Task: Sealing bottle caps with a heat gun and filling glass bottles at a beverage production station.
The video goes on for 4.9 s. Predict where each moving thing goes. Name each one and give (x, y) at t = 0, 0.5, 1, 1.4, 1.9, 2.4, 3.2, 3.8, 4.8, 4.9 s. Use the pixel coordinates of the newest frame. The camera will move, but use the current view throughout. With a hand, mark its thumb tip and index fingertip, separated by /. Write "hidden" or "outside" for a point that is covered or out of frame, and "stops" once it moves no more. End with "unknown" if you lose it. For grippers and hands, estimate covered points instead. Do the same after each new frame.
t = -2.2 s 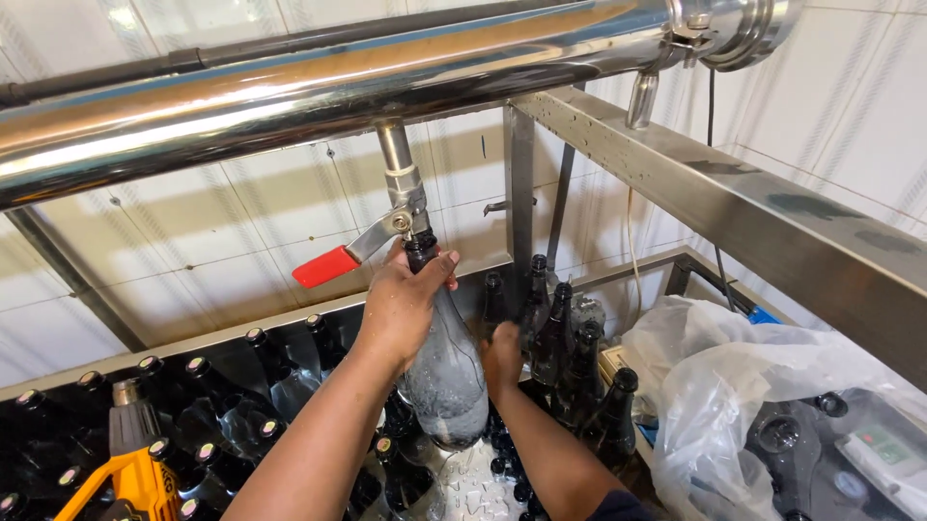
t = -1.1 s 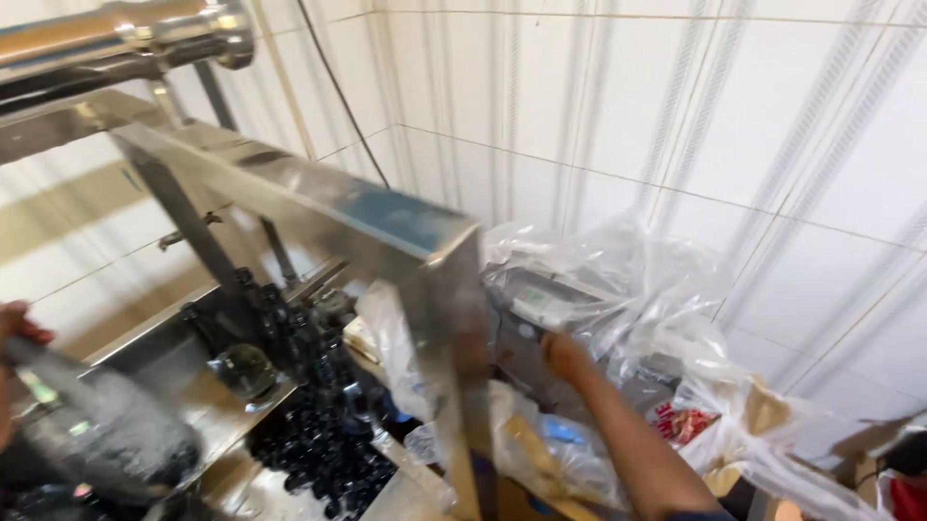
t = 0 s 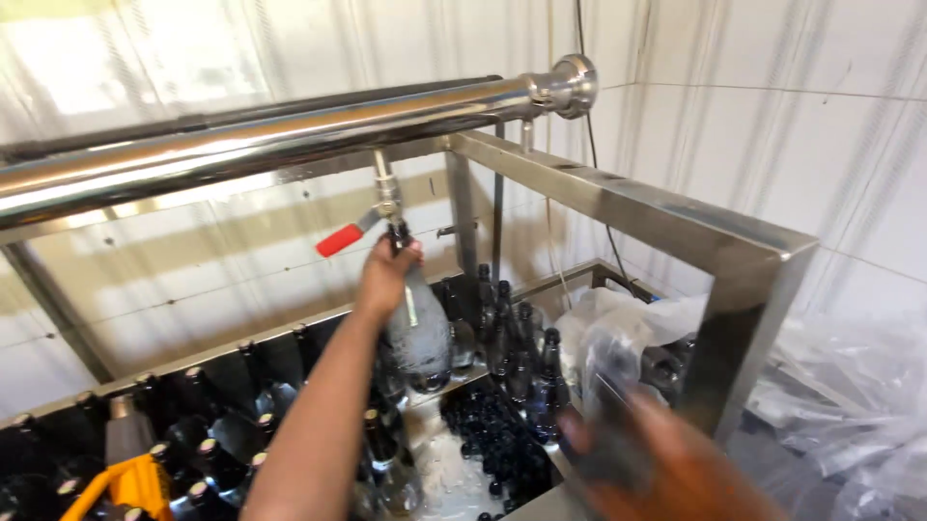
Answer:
dark-tinted bottle: (416, 321) (405, 339) (396, 351) (396, 350) (402, 353) (393, 351) (397, 351) (394, 337) hidden hidden
dark-tinted bottle: (611, 420) (455, 293) (445, 296) (448, 293) (450, 292) (449, 295) (451, 296) (420, 286) (417, 298) (421, 310)
left hand: (420, 244)/(416, 247) (418, 259)/(399, 256) (410, 272)/(386, 269) (409, 269)/(386, 266) (412, 271)/(389, 267) (408, 271)/(386, 267) (414, 271)/(384, 265) (407, 250)/(393, 253) (366, 251)/(390, 255) (406, 257)/(409, 256)
right hand: (630, 424)/(639, 342) (438, 304)/(450, 258) (425, 305)/(435, 260) (432, 305)/(441, 259) (441, 304)/(448, 258) (438, 308)/(448, 262) (441, 310)/(450, 264) (394, 295)/(406, 243) (390, 298)/(406, 255) (393, 298)/(411, 259)

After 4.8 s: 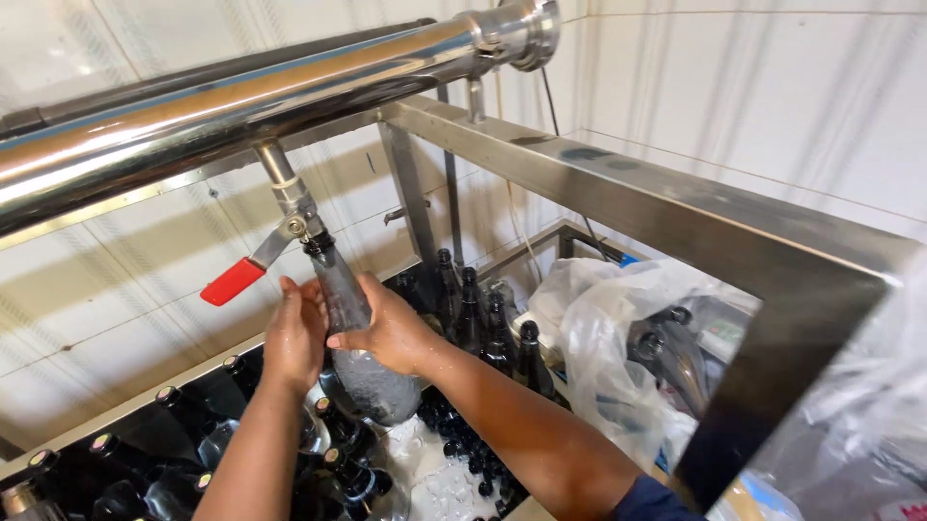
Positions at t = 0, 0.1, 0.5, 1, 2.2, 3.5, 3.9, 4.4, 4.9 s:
dark-tinted bottle: (361, 336) (367, 349) (363, 351) (358, 355) (390, 357) (419, 360) (397, 351) stops
dark-tinted bottle: hidden hidden hidden (706, 401) (360, 414) (327, 393) (308, 401) (323, 393) (317, 393)
left hand: (288, 278)/(323, 276) (340, 285)/(344, 278) (361, 295)/(345, 292) (354, 296)/(337, 292) (361, 336)/(360, 301) (349, 301)/(311, 295) (326, 327)/(308, 321) (334, 323)/(318, 314) (333, 326)/(316, 317)
right hand: (323, 345)/(338, 281) (326, 348)/(344, 289) (904, 477)/(900, 485) (721, 433)/(739, 444) (322, 276)/(375, 258) (375, 348)/(398, 315) (347, 344)/(379, 304) (364, 340)/(393, 294) (357, 343)/(386, 304)

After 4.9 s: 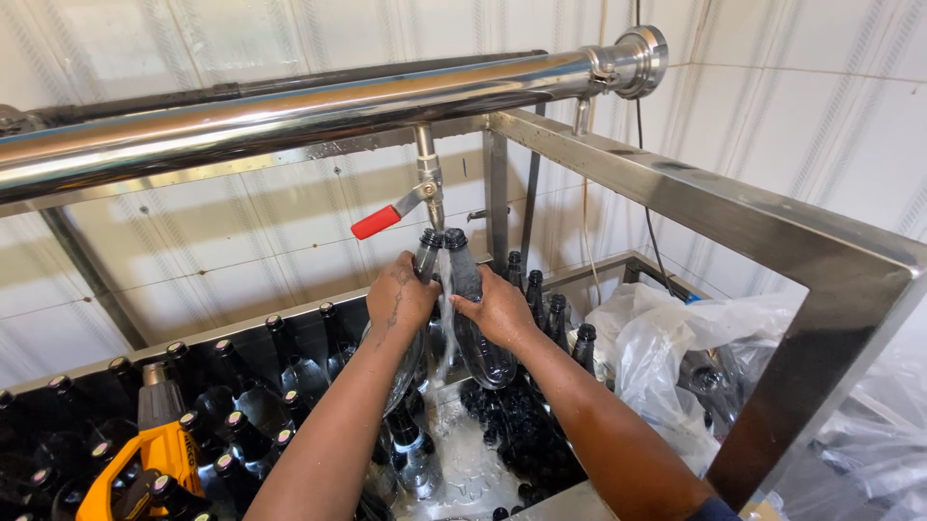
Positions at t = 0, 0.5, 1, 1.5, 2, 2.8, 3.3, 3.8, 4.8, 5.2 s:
dark-tinted bottle: (479, 318) (578, 429) (608, 432) (630, 421) stops
dark-tinted bottle: (408, 333) (459, 303) (450, 305) (452, 316) (456, 319) (451, 311) (436, 314) (439, 307) (433, 331) (405, 340)
dark-tinted bottle: hidden hidden hidden hidden (716, 415) outside (535, 379) (499, 319) (496, 291) (471, 298)
left hand: (431, 282)/(419, 273) (467, 250)/(452, 248) (459, 256)/(446, 250) (454, 262)/(436, 258) (448, 266)/(434, 266) (459, 257)/(438, 252) (459, 263)/(444, 250) (457, 262)/(444, 254) (449, 284)/(429, 270) (422, 291)/(397, 276)
right hand: (449, 298)/(474, 275) (565, 392)/(584, 390) (581, 412)/(634, 397) (830, 446)/(822, 443) (676, 428)/(693, 423) outside (521, 328)/(534, 274) (466, 266)/(480, 243) (455, 271)/(467, 239) (432, 267)/(448, 236)

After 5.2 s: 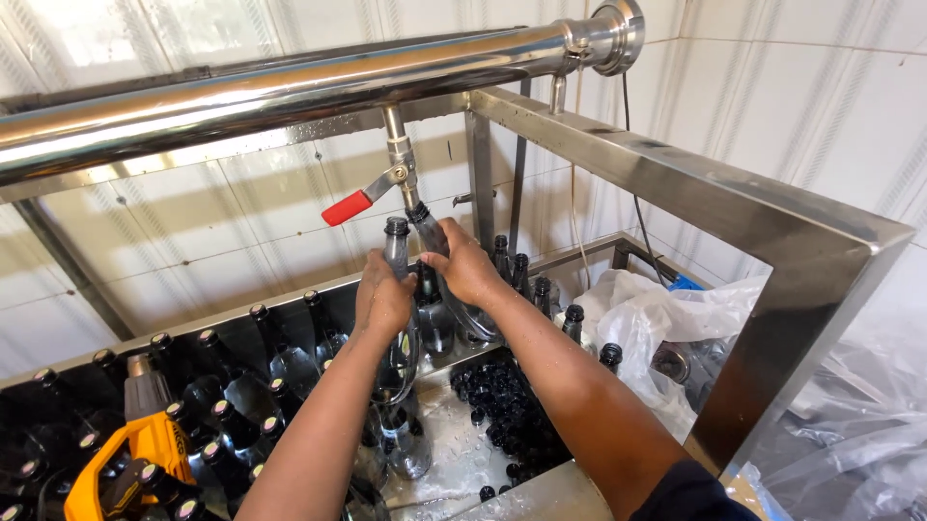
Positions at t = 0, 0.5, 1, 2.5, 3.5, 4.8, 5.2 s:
dark-tinted bottle: (395, 326) (406, 317) (400, 320) (462, 384) (440, 384) stops
dark-tinted bottle: (461, 282) (475, 282) (471, 283) (442, 274) (428, 294) (415, 291) (422, 288)
dark-tinted bottle: hidden hidden hidden hidden hidden (792, 373) outside
left hand: (412, 276)/(387, 262) (423, 270)/(398, 252) (418, 275)/(392, 256) (460, 355)/(444, 354) (450, 258)/(422, 246) (424, 256)/(406, 250) (445, 255)/(410, 245)
right hand: (421, 253)/(436, 221) (441, 259)/(452, 230) (433, 263)/(443, 234) (408, 241)/(414, 222) (461, 280)/(465, 241) (786, 412)/(778, 389) outside

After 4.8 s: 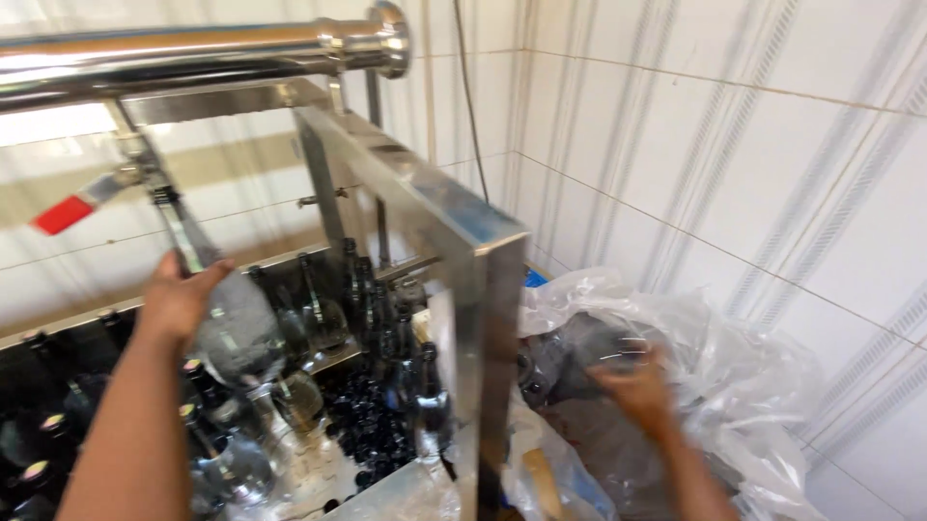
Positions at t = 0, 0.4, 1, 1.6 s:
dark-tinted bottle: (222, 301) (229, 297) (203, 300) (179, 332)
dark-tinted bottle: (601, 355) (678, 486) (275, 337) (276, 295)
left hand: (229, 262)/(212, 256) (249, 261)/(217, 251) (218, 265)/(206, 262) (194, 297)/(170, 294)
right hand: (598, 389)/(589, 370) (640, 518)/(706, 423) (277, 430)/(325, 347) (285, 360)/(321, 298)

